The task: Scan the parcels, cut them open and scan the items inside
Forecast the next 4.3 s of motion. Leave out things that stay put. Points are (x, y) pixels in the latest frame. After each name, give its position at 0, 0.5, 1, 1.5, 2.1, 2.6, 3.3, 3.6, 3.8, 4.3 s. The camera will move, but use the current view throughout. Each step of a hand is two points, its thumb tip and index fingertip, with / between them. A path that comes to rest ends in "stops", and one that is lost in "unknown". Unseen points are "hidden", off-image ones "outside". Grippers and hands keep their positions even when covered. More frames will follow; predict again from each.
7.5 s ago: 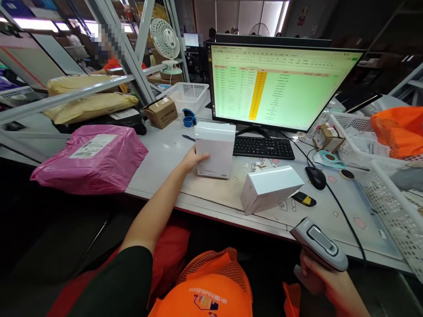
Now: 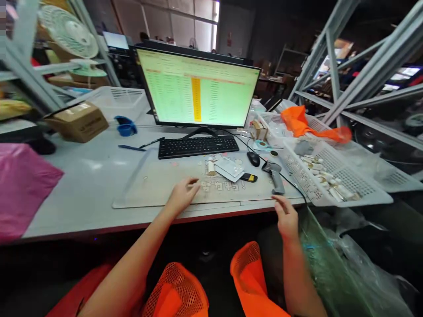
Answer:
grey barcode scanner: (275, 176) (273, 174) (255, 179) (278, 174) stops
white labelled pouch: (229, 169) (233, 168) (215, 168) (207, 173) (292, 157) (326, 168) (312, 140) (307, 131) hidden hidden
left hand: (196, 185)/(195, 181) (225, 171)/(231, 172) (216, 171)/(208, 176) (208, 163)/(208, 172) (215, 166)/(216, 165) (209, 167)/(208, 169) (212, 167)/(210, 171) (209, 165)/(208, 168) (210, 167)/(209, 170) (211, 169)/(211, 172)
right hand: (274, 202)/(270, 198) (271, 178)/(275, 178) (255, 193)/(257, 194) (274, 176)/(278, 178) (294, 159)/(288, 161) (243, 153)/(242, 151) unknown

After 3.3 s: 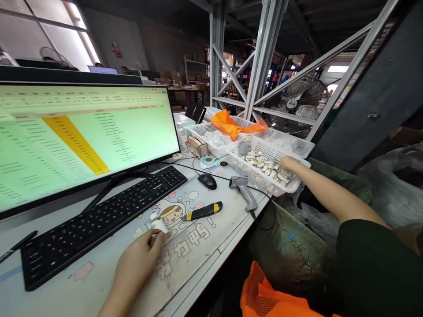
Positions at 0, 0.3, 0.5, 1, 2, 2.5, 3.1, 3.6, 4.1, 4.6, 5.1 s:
grey barcode scanner: (244, 191) (244, 191) (244, 191) (244, 191) (244, 191) (244, 191) (244, 191) (244, 191) (244, 191) (243, 189) (235, 215)
white labelled pouch: (253, 147) (245, 139) hidden hidden hidden hidden hidden hidden hidden hidden hidden
small white and gold bottle: (159, 225) (159, 228) (162, 227) (159, 230) (160, 228) (160, 229) (158, 226) (162, 228) (156, 230) (139, 229) (135, 238)
left hand: (162, 232)/(162, 236) (157, 232)/(157, 234) (158, 235)/(161, 236) (163, 237)/(165, 238) (165, 237)/(166, 240) (166, 237)/(167, 239) (166, 239)/(168, 241) (169, 236)/(167, 225) (159, 241)/(153, 228) (131, 227)/(144, 224) (150, 226)/(136, 228)

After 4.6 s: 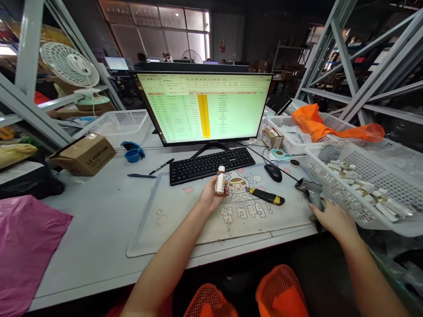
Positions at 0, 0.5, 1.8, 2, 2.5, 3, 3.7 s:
grey barcode scanner: (312, 193) (302, 209) (303, 195) stops
small white and gold bottle: (220, 180) (218, 184) (294, 184) hidden hidden hidden hidden
left hand: (218, 176)/(225, 178) (230, 180)/(220, 178) (250, 201)/(248, 195) (247, 204)/(247, 199) (246, 214)/(249, 210) stops
right hand: (308, 201)/(320, 198) (293, 216)/(292, 211) (306, 182)/(302, 182) (365, 171)/(371, 173) (237, 170)/(236, 162) (230, 168)/(233, 163) (233, 166)/(234, 160)

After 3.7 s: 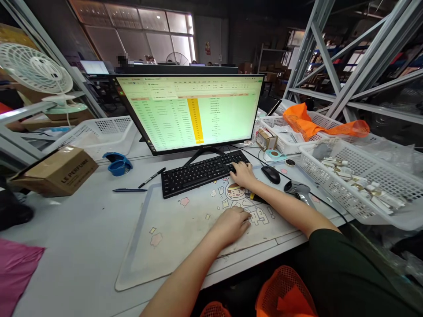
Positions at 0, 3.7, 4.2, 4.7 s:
grey barcode scanner: (301, 192) (320, 211) (311, 195) (311, 195)
pink plastic parcel: (17, 271) (113, 292) hidden hidden
left hand: (250, 224)/(251, 221) outside unknown
right hand: (231, 171)/(231, 164) (311, 203)/(311, 206) (241, 176)/(239, 170) (241, 183)/(243, 176)

